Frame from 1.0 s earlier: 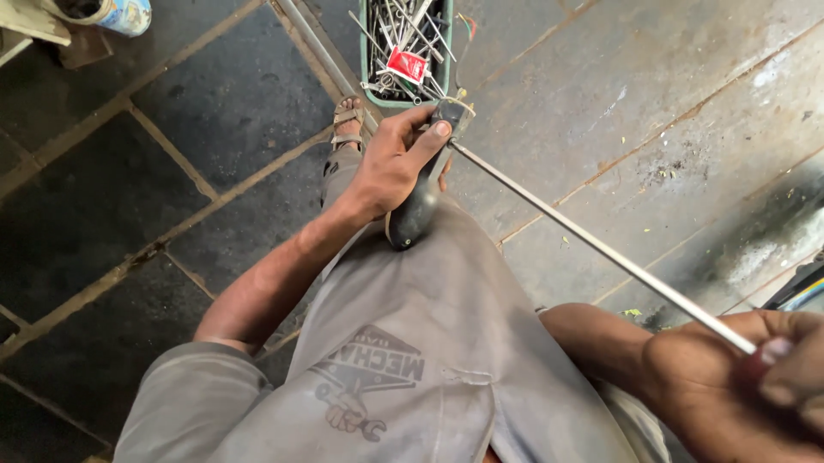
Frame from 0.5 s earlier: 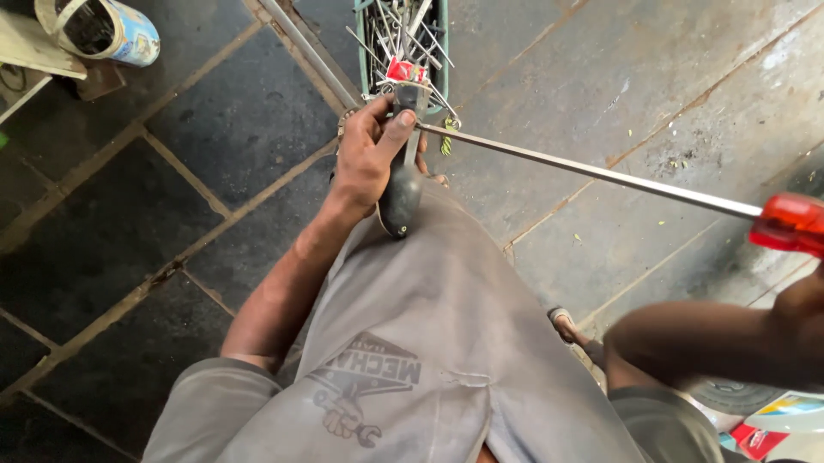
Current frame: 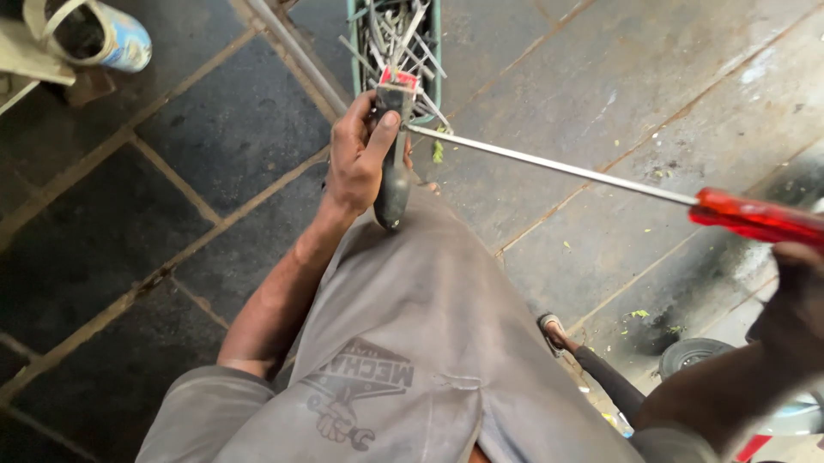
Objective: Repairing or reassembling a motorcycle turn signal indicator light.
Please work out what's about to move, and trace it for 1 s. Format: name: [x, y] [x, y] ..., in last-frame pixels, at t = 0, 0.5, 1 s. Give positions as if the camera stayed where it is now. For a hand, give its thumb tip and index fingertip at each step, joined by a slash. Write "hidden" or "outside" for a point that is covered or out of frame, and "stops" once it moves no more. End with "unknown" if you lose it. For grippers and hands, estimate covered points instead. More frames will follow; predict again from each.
black turn signal indicator: [393, 157] [430, 140] [491, 142]
long red-handled screwdriver: hidden [572, 239] [598, 281]
left hand: [394, 114]/[403, 103] [462, 109]/[455, 100] [532, 135]/[525, 115]

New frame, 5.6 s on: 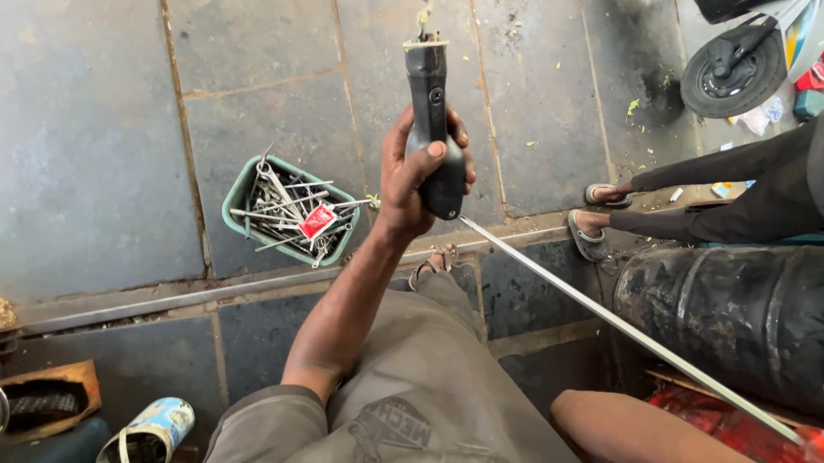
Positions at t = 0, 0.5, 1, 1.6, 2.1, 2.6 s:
black turn signal indicator: [434, 129] [445, 144] [448, 149] [451, 157] [413, 165] [413, 169]
long red-handled screwdriver: hidden hidden [635, 338] [634, 340] [632, 335] [635, 314]
left hand: [440, 147]/[453, 119] [450, 161]/[464, 131] [455, 169]/[468, 135] [460, 176]/[469, 144] [419, 174]/[426, 154] [415, 173]/[426, 160]

